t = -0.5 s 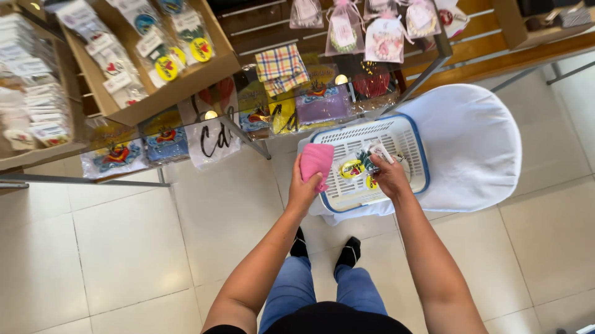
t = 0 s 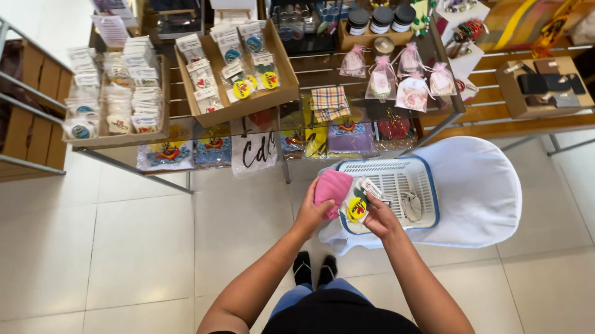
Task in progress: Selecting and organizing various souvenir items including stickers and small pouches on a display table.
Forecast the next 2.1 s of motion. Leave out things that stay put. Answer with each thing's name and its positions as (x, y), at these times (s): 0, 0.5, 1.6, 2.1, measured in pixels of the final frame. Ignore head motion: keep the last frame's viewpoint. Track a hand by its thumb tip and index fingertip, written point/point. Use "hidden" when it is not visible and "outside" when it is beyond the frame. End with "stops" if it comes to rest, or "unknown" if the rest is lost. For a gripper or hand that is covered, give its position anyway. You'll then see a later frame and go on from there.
pink fabric pouch: (332, 189) (306, 173) (261, 79) (269, 73)
bunch of packaged stickers: (360, 201) (342, 178) (324, 108) (330, 103)
left hand: (339, 203)/(323, 177) (312, 183)/(292, 161) (265, 87)/(259, 69) (271, 83)/(263, 63)
right hand: (370, 193)/(363, 192) (348, 173)/(348, 174) (328, 103)/(333, 108) (340, 100)/(342, 102)

